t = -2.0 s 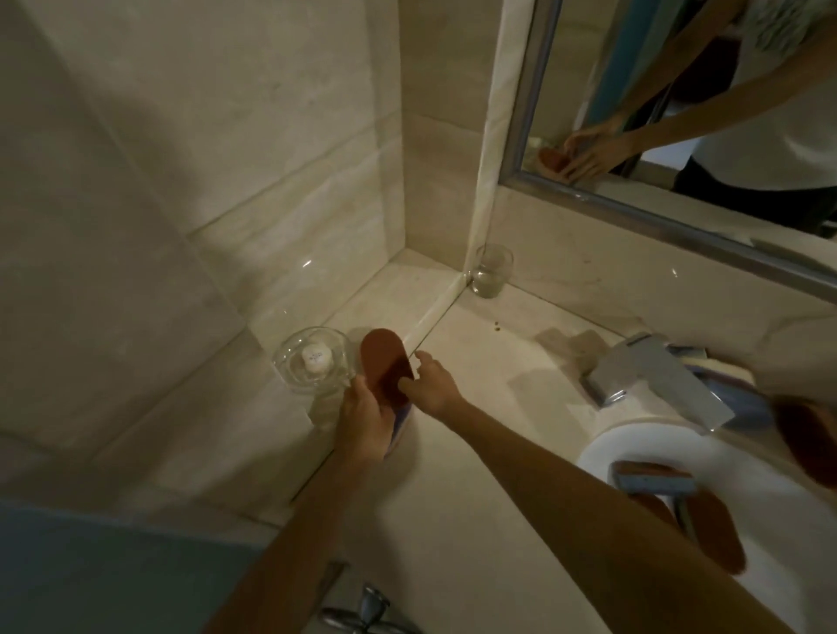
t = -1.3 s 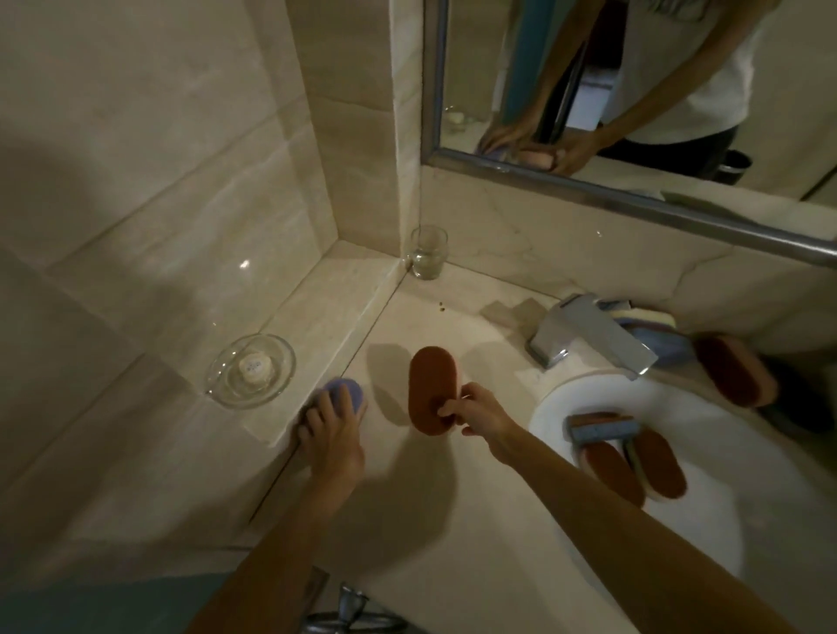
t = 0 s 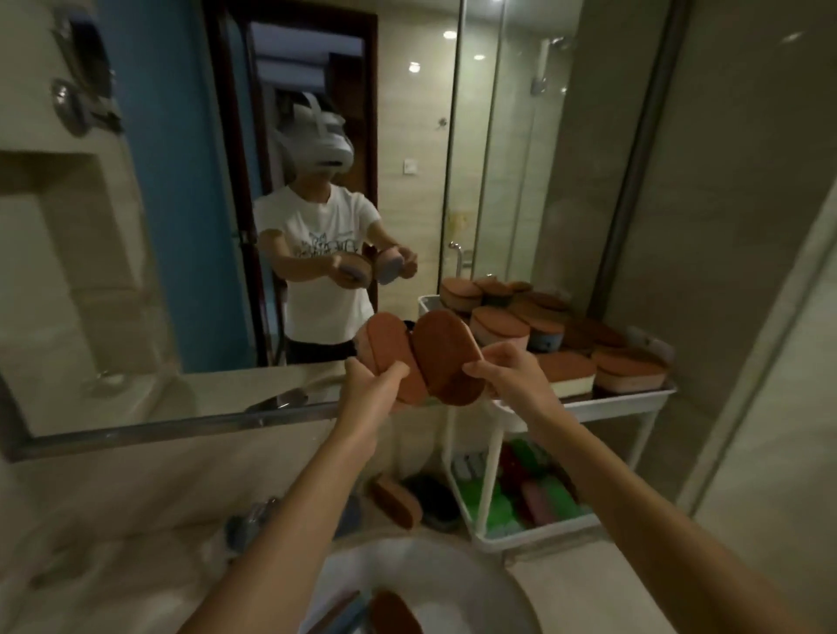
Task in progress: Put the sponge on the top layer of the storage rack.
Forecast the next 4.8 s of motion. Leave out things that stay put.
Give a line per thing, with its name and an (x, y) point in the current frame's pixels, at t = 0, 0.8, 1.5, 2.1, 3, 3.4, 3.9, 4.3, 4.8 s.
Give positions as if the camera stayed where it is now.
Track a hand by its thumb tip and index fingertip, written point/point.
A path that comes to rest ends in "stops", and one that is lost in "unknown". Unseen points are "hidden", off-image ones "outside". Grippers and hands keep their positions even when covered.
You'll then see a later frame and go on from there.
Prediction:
pink oval sponge with brown top: (446, 356) (571, 309) (572, 310) (573, 320) stops
pink oval sponge with brown top and purple underside: (391, 357) (532, 295) (529, 296) (586, 279) (603, 313) (600, 310) (619, 309) stops
left hand: (403, 359)/(382, 354) (528, 281)/(527, 282) (522, 283)/(524, 286) (585, 277)/(589, 283) (583, 333)/(566, 307) (584, 333)/(564, 306) (484, 288)/(484, 291) (319, 541)/(323, 553) outside
right hand: (460, 363)/(473, 359) (587, 303)/(583, 311) (557, 316)/(547, 317) (591, 301)/(593, 272) (596, 328)/(589, 305) (594, 330)/(586, 314) (508, 317)/(498, 315) (350, 565)/(344, 567) outside

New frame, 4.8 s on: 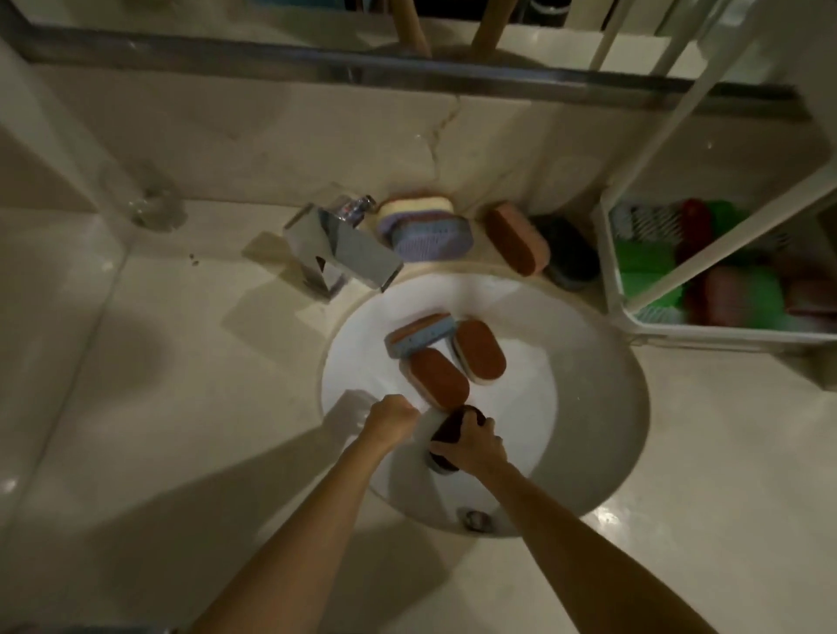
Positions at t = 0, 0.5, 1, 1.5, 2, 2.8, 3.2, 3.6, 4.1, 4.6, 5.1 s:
blue oval sponge with brown top and dark underside: (454, 438) (451, 432) (488, 423) (536, 393) (611, 336) outside outside outside outside outside outside
pink oval sponge with brown top: (435, 378) (435, 378) (435, 378) (451, 387) (506, 312) outside outside outside outside outside outside
left hand: (409, 407)/(406, 411) (434, 408)/(431, 404) (475, 390)/(466, 385) (443, 382)/(466, 354) (524, 350)/(503, 276) outside outside outside outside outside (766, 103)/(744, 127)
right hand: (431, 444)/(467, 414) (447, 439)/(479, 429) (477, 440)/(486, 410) (528, 404)/(548, 377) (603, 370)/(631, 336) outside outside outside outside outside (825, 258)/(784, 212)

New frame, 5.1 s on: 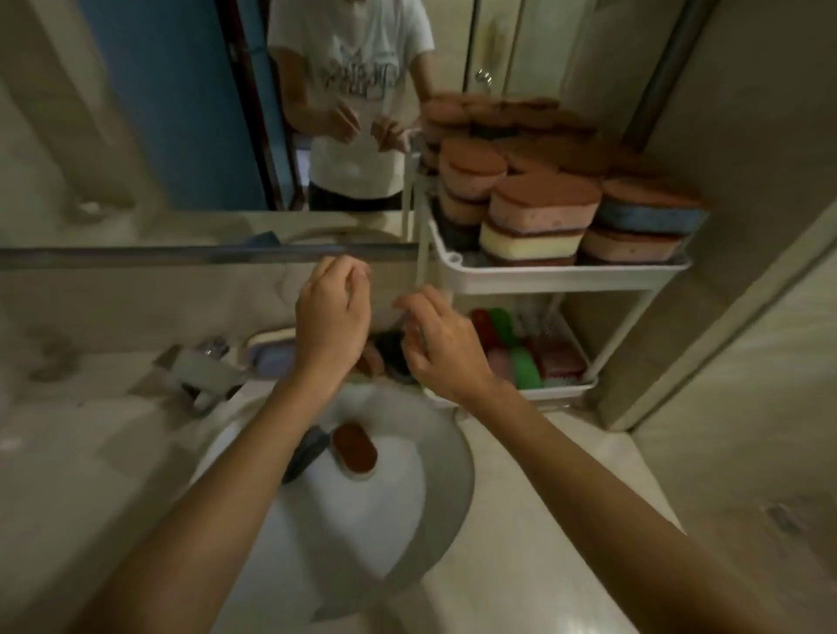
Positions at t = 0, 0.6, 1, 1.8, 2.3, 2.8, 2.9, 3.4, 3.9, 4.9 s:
blue oval sponge with brown top: (306, 454) (303, 447) (310, 445) (305, 362) (299, 182) (471, 118) (477, 125) (483, 134) (478, 140) (486, 144)
yellow oval sponge with brown top: (354, 448) (344, 443) (346, 439) (342, 319) (364, 139) (536, 84) (547, 92) (551, 108) (544, 107) (546, 135)
left hand: (350, 264)/(364, 273) (284, 465)/(275, 452) (300, 458)/(285, 444) (307, 333)/(298, 328) (270, 147)/(263, 159) (466, 75)/(436, 83) (474, 83)/(450, 92) (476, 96)/(450, 101) (465, 109)/(448, 117) (364, 113)/(382, 124)
right hand: (403, 330)/(393, 310) (349, 467)/(356, 432) (342, 457)/(362, 430) (325, 354)/(359, 334) (345, 166)/(391, 144) (526, 75)/(566, 72) (539, 82)/(577, 80) (541, 100)/(571, 102) (529, 97)/(552, 75) (434, 133)/(417, 125)

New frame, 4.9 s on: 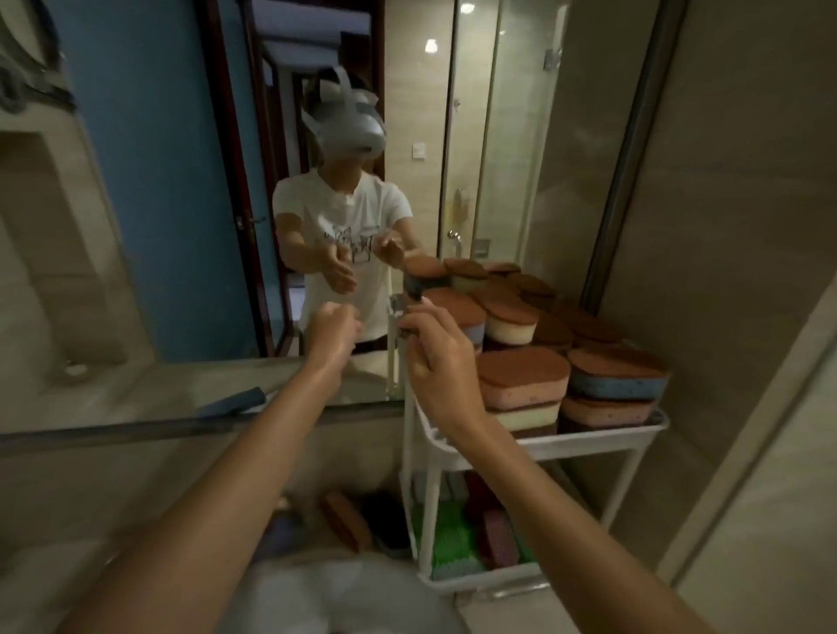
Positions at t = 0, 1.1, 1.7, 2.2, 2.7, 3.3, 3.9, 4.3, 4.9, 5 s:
blue oval sponge with brown top and purple underside: hidden (277, 539) (296, 464) (296, 339) (499, 240) (493, 268) (499, 269) (551, 249) (590, 290) (587, 294)
pink oval sponge with brown top: (347, 519) (344, 516) (330, 450) (364, 330) (571, 272) (546, 298) (549, 303) (554, 310) stops
left hand: (349, 306)/(365, 313) (272, 558)/(274, 534) (285, 454)/(275, 460) (289, 318)/(288, 322) (494, 215)/(492, 230) (485, 244)/(475, 258) (493, 249)/(487, 258) (553, 230)/(550, 237) (557, 308)/(537, 287) (555, 311)/(536, 288)
right hand: (411, 334)/(396, 324) (341, 517)/(366, 510) (318, 479)/(336, 462) (363, 344)/(386, 333) (592, 277)/(587, 279) (553, 287)/(555, 302) (540, 295)/(533, 292) (552, 282)/(565, 254) (591, 293)/(587, 270) (588, 295)/(583, 274)

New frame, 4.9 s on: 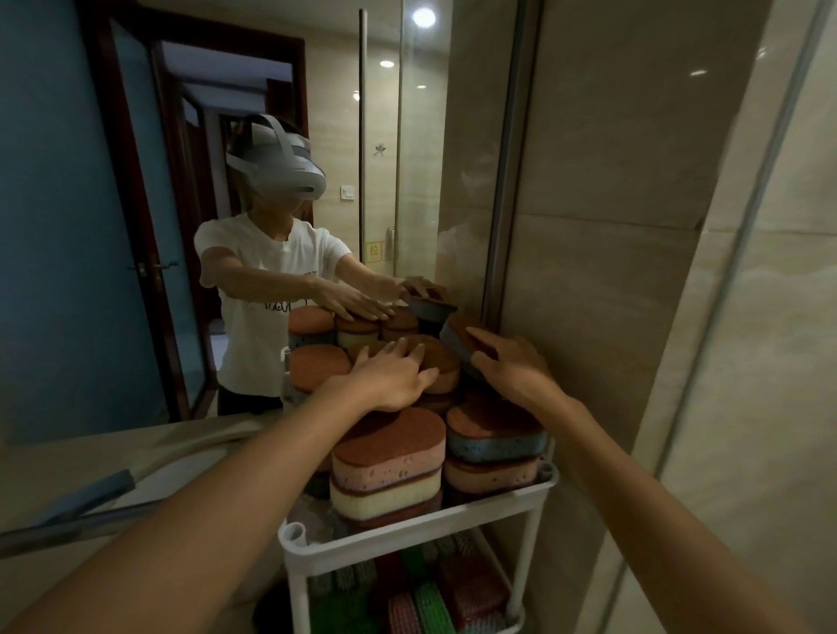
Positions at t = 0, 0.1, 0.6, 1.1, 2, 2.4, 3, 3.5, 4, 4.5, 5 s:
blue oval sponge with brown top and purple underside: (469, 341) (468, 345) (469, 351) (476, 362) stops
blue oval sponge with brown top and dark underside: (272, 608) (272, 608) (272, 608) (272, 608) (270, 621) outside outside outside outside (222, 457) (285, 412)
yellow oval sponge with brown top and purple underside: outside outside outside outside outside outside outside outside (73, 529) (345, 410) (371, 411)
left hand: (436, 364)/(422, 339) (434, 367)/(420, 341) (433, 361)/(419, 344) (205, 349)/(229, 366) outside outside outside outside outside/(51, 623) (185, 443)/(198, 449) (260, 400)/(282, 403)
right hand: (472, 344)/(470, 319) (470, 346)/(468, 323) (458, 354)/(458, 336) (273, 398)/(252, 398) outside/(278, 594) outside outside/(77, 624) outside/(126, 630) (108, 559)/(124, 486) (384, 432)/(364, 388) (400, 446)/(383, 406)

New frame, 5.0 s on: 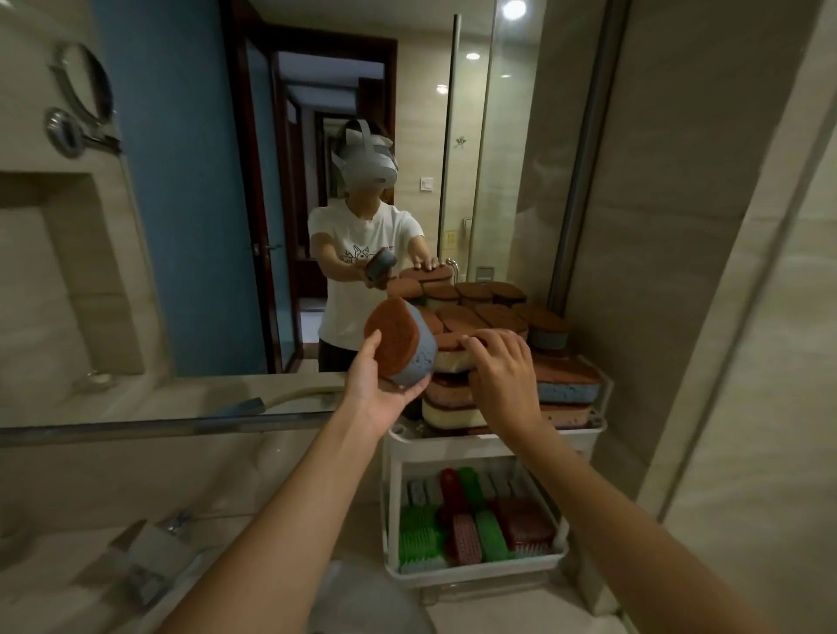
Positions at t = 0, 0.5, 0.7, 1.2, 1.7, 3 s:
blue oval sponge with brown top and dark underside: (399, 342) (397, 342) (421, 320) (569, 316) (548, 348) (566, 360)
yellow oval sponge with brown top and purple underside: (456, 352) (462, 358) (487, 356) stops
left hand: (386, 330)/(395, 338) (384, 327)/(394, 331) (414, 309)/(413, 308) (496, 333)/(496, 299) (490, 366)/(492, 331) (477, 325)/(470, 315)
right hand: (477, 379)/(466, 348) (472, 377)/(467, 341) (477, 357)/(481, 317) (572, 340)/(589, 297) (563, 356)/(550, 321) (519, 350)/(511, 314)

